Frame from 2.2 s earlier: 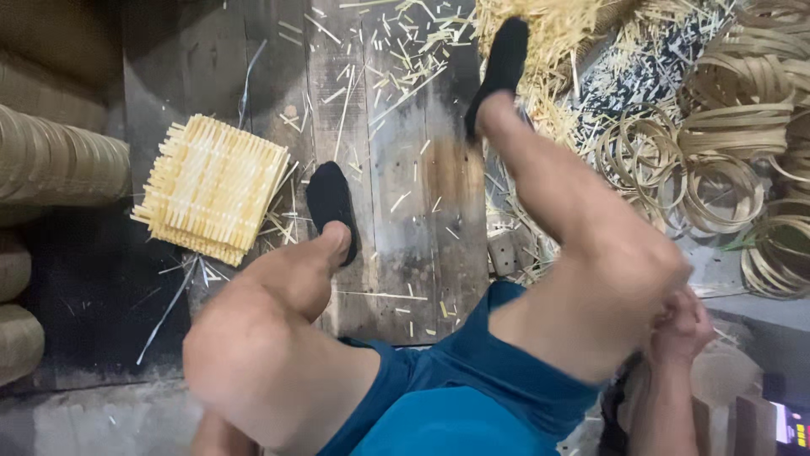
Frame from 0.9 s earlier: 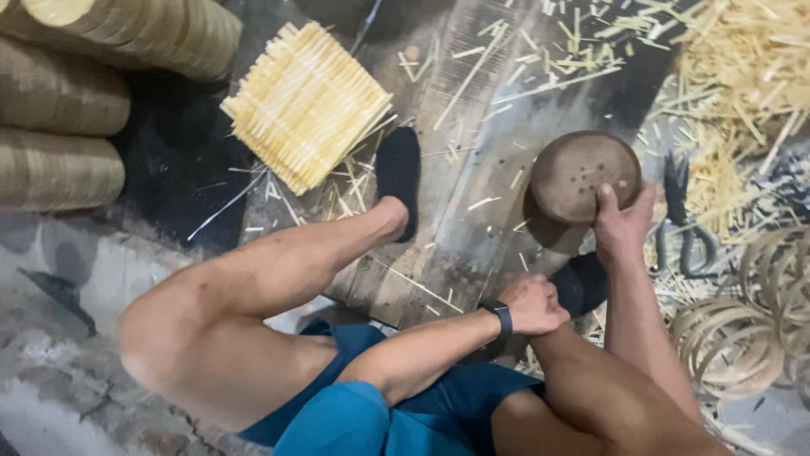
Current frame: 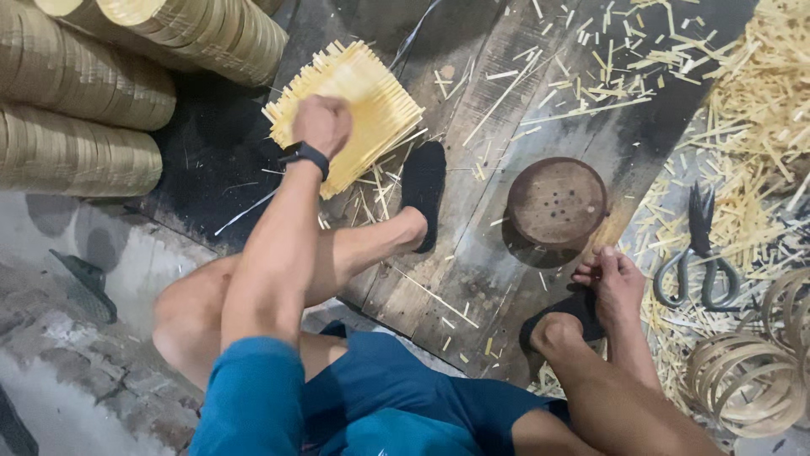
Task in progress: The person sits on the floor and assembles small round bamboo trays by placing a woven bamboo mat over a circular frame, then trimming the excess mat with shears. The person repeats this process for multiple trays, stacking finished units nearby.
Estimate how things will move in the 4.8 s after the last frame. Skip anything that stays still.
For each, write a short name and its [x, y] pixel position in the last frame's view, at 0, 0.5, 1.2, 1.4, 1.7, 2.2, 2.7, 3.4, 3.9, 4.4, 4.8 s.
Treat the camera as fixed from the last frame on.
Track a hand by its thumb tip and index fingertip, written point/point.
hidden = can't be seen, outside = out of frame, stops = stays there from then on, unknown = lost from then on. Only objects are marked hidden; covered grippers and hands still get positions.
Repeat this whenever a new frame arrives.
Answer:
woven bamboo mat: [348, 111] [548, 205] [536, 215] [550, 206] stops
thin bamboo hoop: hidden hidden hidden hidden hidden [607, 270] [575, 301] [577, 225] [553, 189] [547, 206] [547, 206]
left hand: [346, 107]/[345, 107] [515, 257]/[530, 240] [493, 203]/[482, 194] [494, 181]/[469, 150] [579, 167]/[581, 177] [577, 181]/[593, 178] [603, 148]/[578, 216] [555, 145]/[543, 170] [513, 141]/[516, 152] [503, 180]/[502, 181] [505, 177]/[503, 175]
right hand: [607, 248]/[596, 254] [580, 227]/[589, 219] [778, 304]/[786, 308] outside [729, 352]/[723, 335] [647, 303]/[670, 266] [586, 219]/[594, 217] [670, 190]/[634, 214] [609, 209]/[615, 207] [592, 220]/[601, 216] [594, 218]/[601, 215]

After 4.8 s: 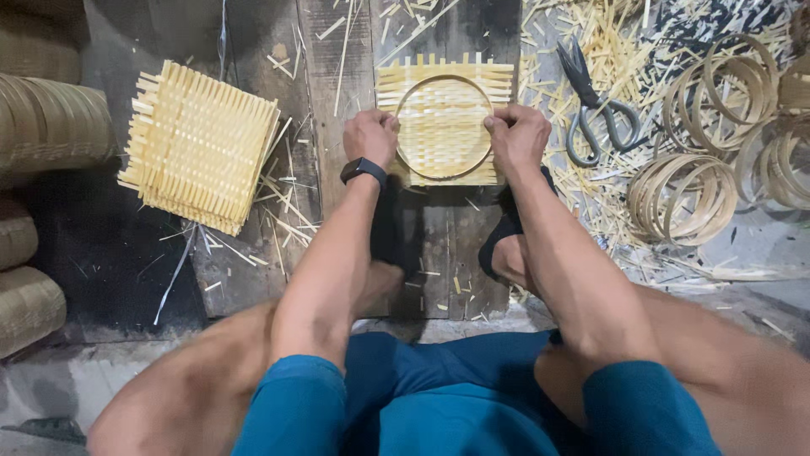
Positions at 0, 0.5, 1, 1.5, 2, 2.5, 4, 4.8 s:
woven bamboo mat: [444, 123] [444, 123] [444, 123] [449, 114] [448, 113] [446, 125] [442, 127] [489, 95]
large metal shears: [595, 106] [595, 106] [595, 106] [595, 106] [595, 106] [595, 106] [595, 106] [569, 119]
left hand: [393, 120]/[390, 118] [385, 123]/[388, 124] [395, 111]/[393, 100] [430, 74]/[428, 70] [426, 71]/[423, 72] [434, 69]/[433, 73] [412, 118]/[407, 109] [458, 171]/[454, 108]
right hand: [490, 118]/[496, 112] [488, 120]/[494, 114] [478, 125]/[486, 132] [432, 170]/[434, 185] [427, 171]/[432, 185] [453, 72]/[455, 73] [535, 42]/[552, 32] [569, 161]/[589, 135]

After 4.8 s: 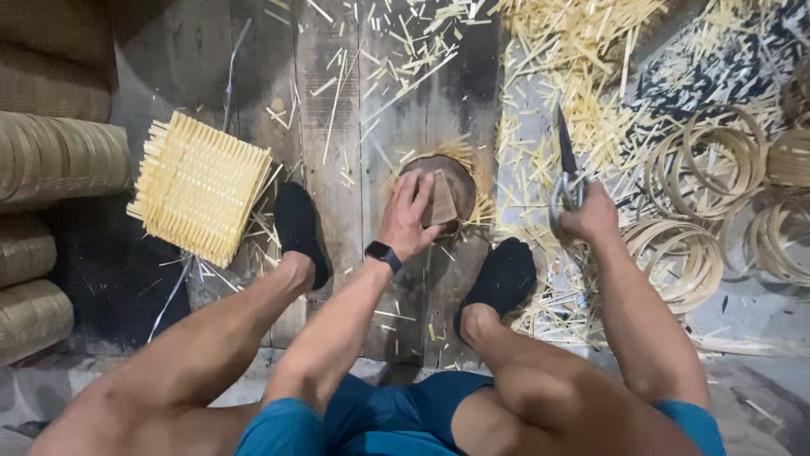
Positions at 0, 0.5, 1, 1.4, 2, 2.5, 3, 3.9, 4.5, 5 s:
round wooden mold with block handle: [438, 194] [446, 182] [448, 183] [451, 182] [451, 187] [451, 187] [450, 187] [451, 185] [455, 194] [465, 209]
woven bamboo mat: [466, 165] [454, 229] [476, 212] [466, 231] [456, 152] hidden hidden hidden hidden hidden
thin bamboo hoop: hidden hidden [448, 184] [450, 185] [449, 190] [450, 189] [449, 188] [449, 186] [454, 195] [463, 208]
large metal shears: [567, 175] [550, 194] [521, 181] [521, 183] [521, 182] [517, 175] [513, 178] [520, 181] [595, 168] [589, 162]
left hand: [441, 229]/[435, 175] [424, 211]/[447, 165] [434, 210]/[439, 162] [466, 214]/[451, 161] [454, 217]/[438, 156] [444, 220]/[450, 163] [464, 223]/[469, 177] [454, 224]/[467, 165] [448, 158]/[446, 147] [468, 168]/[466, 162]
right hand: [566, 216]/[588, 191] [538, 216]/[565, 194] [538, 196]/[553, 187] [526, 199]/[560, 190] [534, 192]/[557, 190] [526, 191]/[558, 187] [539, 188]/[554, 188] [534, 192]/[563, 189] [581, 197]/[602, 176] [499, 195]/[505, 194]

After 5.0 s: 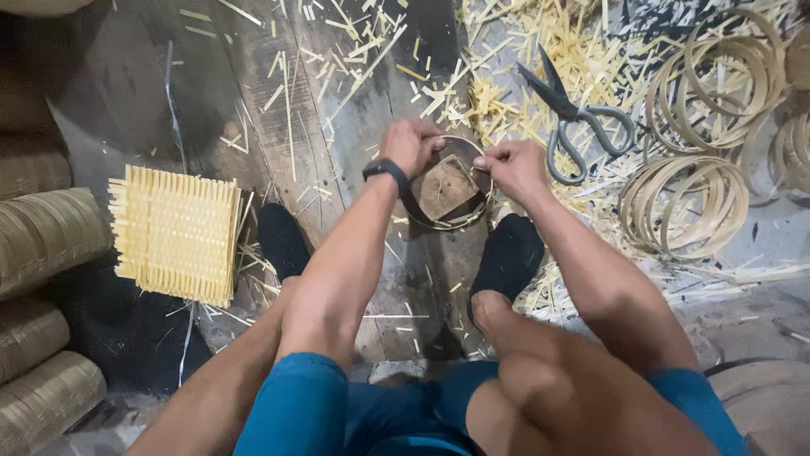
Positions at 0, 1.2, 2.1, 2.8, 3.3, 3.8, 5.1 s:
round wooden mold with block handle: [448, 184] [437, 166] [504, 177] [512, 185] [443, 145] [455, 166] hidden
woven bamboo mat: hidden hidden [396, 176] outside [264, 13] stops
thin bamboo hoop: [447, 182] [433, 171] [396, 176] outside [264, 13] stops
woven bamboo mat: [177, 234] [177, 234] [177, 234] [177, 234] [177, 234] [172, 221] [408, 169]
left hand: [441, 140]/[439, 133] [420, 190]/[423, 195] [364, 136]/[368, 147] [292, 58]/[294, 43] [279, 142]/[234, 108] [207, 217]/[198, 208] [374, 182]/[354, 168]
right hand: [480, 162]/[488, 159] [471, 190]/[475, 193] [538, 182]/[521, 150] [546, 186]/[520, 182] [468, 160]/[462, 135] [489, 172]/[484, 163] [469, 165]/[474, 151]

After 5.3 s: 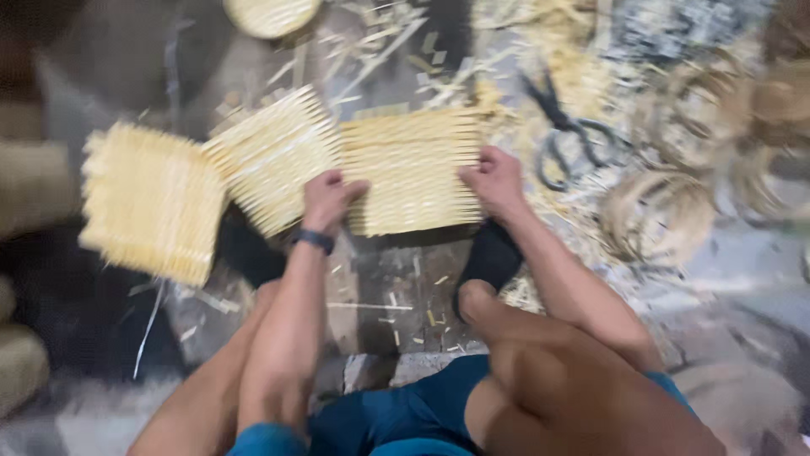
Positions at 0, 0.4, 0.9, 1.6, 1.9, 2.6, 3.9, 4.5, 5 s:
woven bamboo mat: [411, 171] [399, 176] [414, 182] [414, 182] [414, 182] [414, 182] [414, 182] [414, 182] [429, 174]
thin bamboo hoop: hidden hidden [442, 182] [420, 260] [428, 281] [375, 186] [402, 176] [412, 168] [415, 176]
left hand: [365, 187]/[356, 183] [346, 182]/[322, 168] [385, 126]/[409, 125] [338, 123]/[395, 158] [345, 132]/[392, 194] [312, 136]/[328, 159] [357, 178]/[350, 171] [370, 167]/[364, 161] [405, 125]/[407, 117]
right hand: [459, 173]/[463, 160] [697, 142]/[713, 125] [526, 216]/[508, 203] [393, 216]/[382, 203] [374, 236]/[384, 215] [459, 122]/[432, 144] [448, 165]/[452, 158] [467, 158]/[471, 149] [404, 209]/[405, 227]

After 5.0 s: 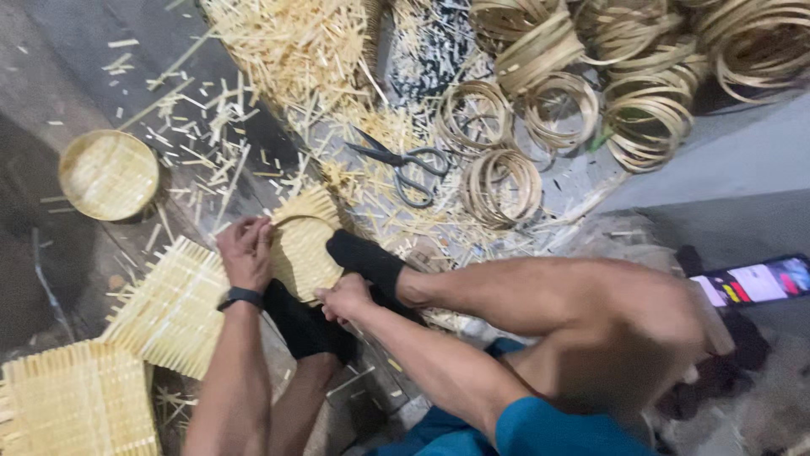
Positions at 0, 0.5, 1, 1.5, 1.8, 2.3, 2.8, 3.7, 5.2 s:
round wooden mold with block handle: hidden hidden hidden hidden hidden [307, 258] [303, 236] [318, 253] [327, 254]
large metal shears: [401, 163] [401, 163] [401, 163] [401, 163] [401, 163] [403, 180] [405, 194] [371, 216] [370, 217]
woven bamboo mat: [301, 247] [303, 245] [307, 263] [301, 266] [303, 266] [264, 261] [307, 195] [352, 255] [312, 222]
thin bamboo hoop: [304, 260] [305, 254] [307, 265] [302, 270] [304, 267] hidden hidden [317, 253] [327, 256]
left hand: [268, 226]/[267, 220] [267, 222]/[267, 221] [269, 234]/[265, 229] [252, 266]/[254, 270] [278, 253]/[258, 257] [324, 297]/[324, 285] [329, 274]/[303, 238] [339, 276]/[293, 244] [359, 269]/[304, 235]
right hand: [313, 292]/[324, 307] [296, 243]/[296, 232] [279, 216]/[283, 217] [249, 249]/[262, 240] [283, 209]/[279, 195] [421, 200]/[426, 182] [418, 215]/[422, 200] [381, 223]/[401, 203] [392, 221]/[396, 193]

